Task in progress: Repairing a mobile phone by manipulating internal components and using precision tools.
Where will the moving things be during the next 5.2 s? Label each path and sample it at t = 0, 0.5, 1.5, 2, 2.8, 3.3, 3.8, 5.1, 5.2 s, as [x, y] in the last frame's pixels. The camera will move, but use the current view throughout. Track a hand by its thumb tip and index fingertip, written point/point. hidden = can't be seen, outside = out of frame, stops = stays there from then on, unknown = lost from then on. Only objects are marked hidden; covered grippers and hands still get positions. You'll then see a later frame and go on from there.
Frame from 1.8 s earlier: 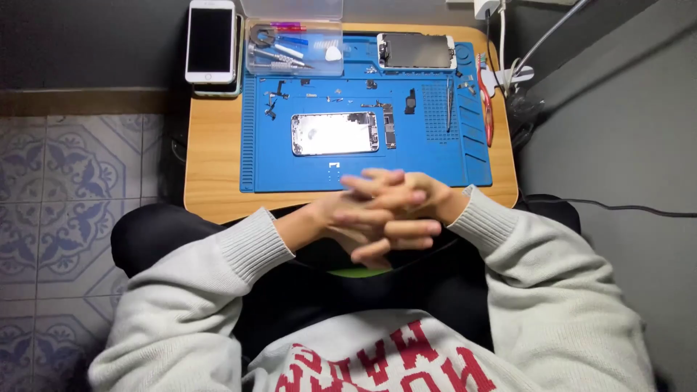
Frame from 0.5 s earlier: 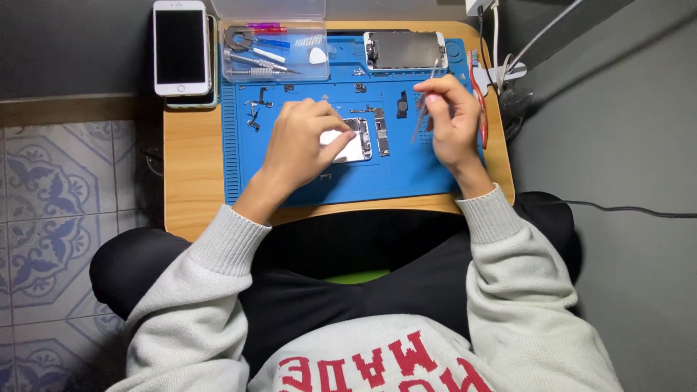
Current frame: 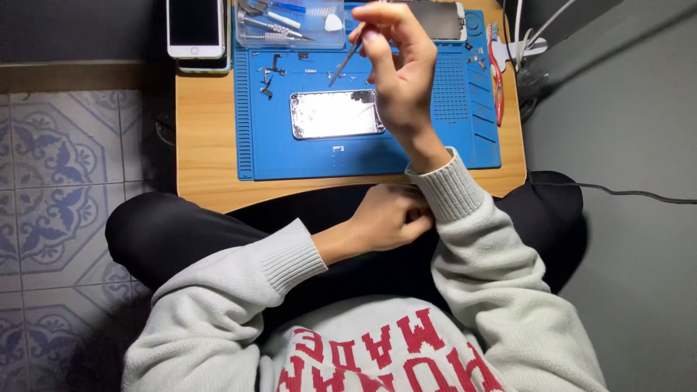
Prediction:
curved metal tweezers: [351, 54] [391, 78] [418, 120] [418, 124] [407, 133] [368, 159] [366, 161] [421, 121] [451, 109]
left hand: [428, 216]/[426, 218] [425, 195]/[410, 197] [365, 142]/[364, 110] [366, 137]/[366, 106] [366, 131]/[369, 112] [340, 92]/[335, 87] [340, 93]/[335, 88] [367, 116]/[368, 124] [366, 114]/[367, 123]
right hand: [370, 33]/[356, 21] [385, 81]/[398, 66] [395, 121]/[396, 119] [396, 121]/[393, 126] [387, 129]/[385, 138] [347, 161]/[349, 163] [345, 163]/[348, 164] [397, 115]/[397, 116] [422, 101]/[422, 102]

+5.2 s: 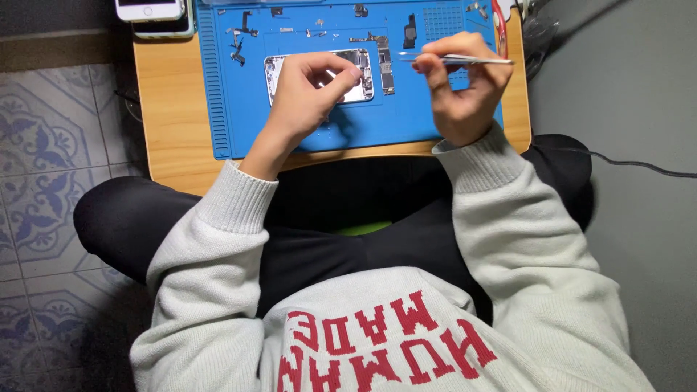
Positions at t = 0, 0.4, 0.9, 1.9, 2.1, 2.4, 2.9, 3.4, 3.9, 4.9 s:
curved metal tweezers: [457, 60] [449, 75] [429, 115] [421, 117] [421, 117] [419, 118] [417, 113] [417, 79] stops
left hand: [359, 69]/[361, 80] [361, 70]/[363, 73] [369, 79]/[371, 74] [370, 80]/[373, 81] [370, 79]/[371, 80] [368, 80]/[369, 81] [367, 80]/[369, 82] [365, 76]/[368, 75] stops
right hand: [424, 52]/[423, 53] [407, 63]/[417, 55] [396, 95]/[398, 91] [389, 96]/[394, 92] [390, 95]/[394, 92] [388, 97]/[392, 93] [384, 96]/[390, 92] [382, 74]/[386, 74] stops

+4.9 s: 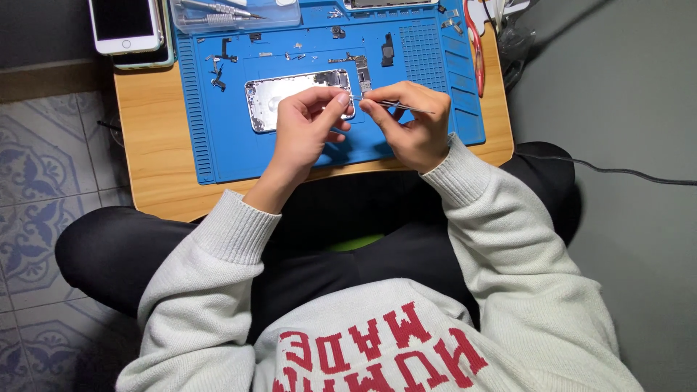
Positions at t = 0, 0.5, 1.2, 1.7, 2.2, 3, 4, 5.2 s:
curved metal tweezers: [395, 105] [397, 101] [393, 81] [391, 83] [394, 80] [360, 84] [378, 73] [407, 68]
left hand: [347, 96]/[350, 96] [346, 94]/[352, 93] [354, 117]/[342, 85] [354, 114]/[346, 87] [337, 116]/[317, 98] [340, 116]/[314, 101] [329, 79]/[327, 83] [332, 73]/[328, 77]
right hand: [362, 102]/[368, 101] [362, 98]/[368, 98] [367, 81]/[370, 83] [364, 83]/[368, 88] [365, 80]/[369, 79] [341, 82]/[345, 84] [352, 70]/[353, 77] [379, 63]/[378, 65]

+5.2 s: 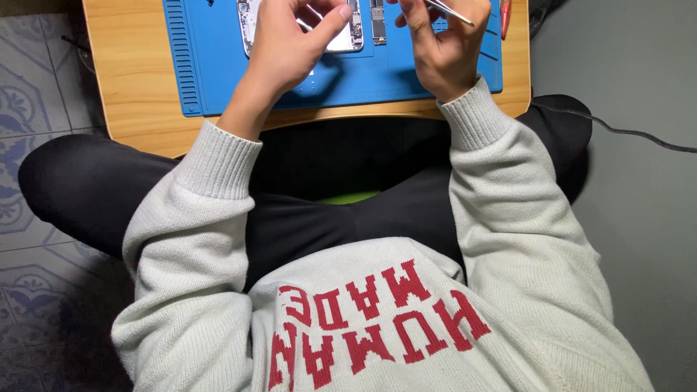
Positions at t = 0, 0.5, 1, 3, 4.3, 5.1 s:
curved metal tweezers: [438, 4] [423, 17] [415, 20] [431, 5] [410, 36] [411, 31]
left hand: [348, 8]/[342, 13] outside/[336, 1] outside/[338, 3] [358, 11]/[349, 7] [361, 17]/[355, 16] [361, 20]/[354, 15]
right hand: outside [387, 2]/[399, 7] [376, 9]/[384, 11] outside [377, 25]/[378, 27] [372, 25]/[373, 18]

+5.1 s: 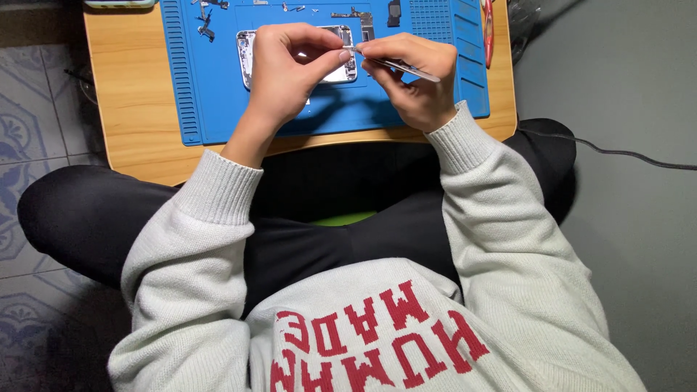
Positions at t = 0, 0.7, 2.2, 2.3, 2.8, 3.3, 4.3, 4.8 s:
left hand: [351, 53]/[345, 49] [349, 83]/[341, 58] [349, 82]/[345, 57] [349, 83]/[345, 58] [347, 82]/[344, 58] [348, 85]/[337, 60] [352, 88]/[342, 52] [356, 96]/[347, 63]
right hand: [362, 60]/[363, 54] [371, 54]/[370, 53] [367, 59]/[367, 59] [367, 60]/[367, 59] [366, 58]/[367, 59] [367, 54]/[370, 52] [442, 14]/[441, 9] outside

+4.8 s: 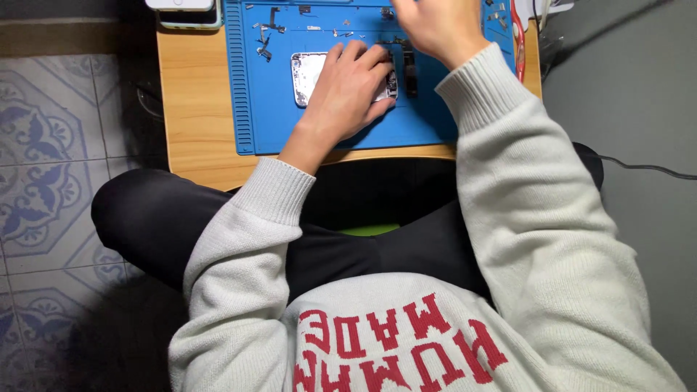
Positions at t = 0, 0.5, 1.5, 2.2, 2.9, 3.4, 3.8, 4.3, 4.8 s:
small blue-handled screwdriver: hidden hidden [408, 44] [413, 42] [425, 45] [456, 49] [454, 47] [429, 55] [428, 56]
left hand: [393, 101]/[387, 70] [389, 107]/[378, 84] [387, 101]/[380, 72] [386, 100]/[379, 72] [395, 75]/[399, 70] [391, 78]/[391, 78] [392, 84]/[392, 82] [394, 81]/[392, 80] [393, 78]/[392, 78]
right hand: outside/[447, 6] outside [403, 44]/[406, 29] [408, 41]/[416, 26] [433, 29]/[452, 18] [452, 37]/[471, 37] [444, 42]/[452, 43] [416, 53]/[423, 52] [416, 52]/[420, 54]

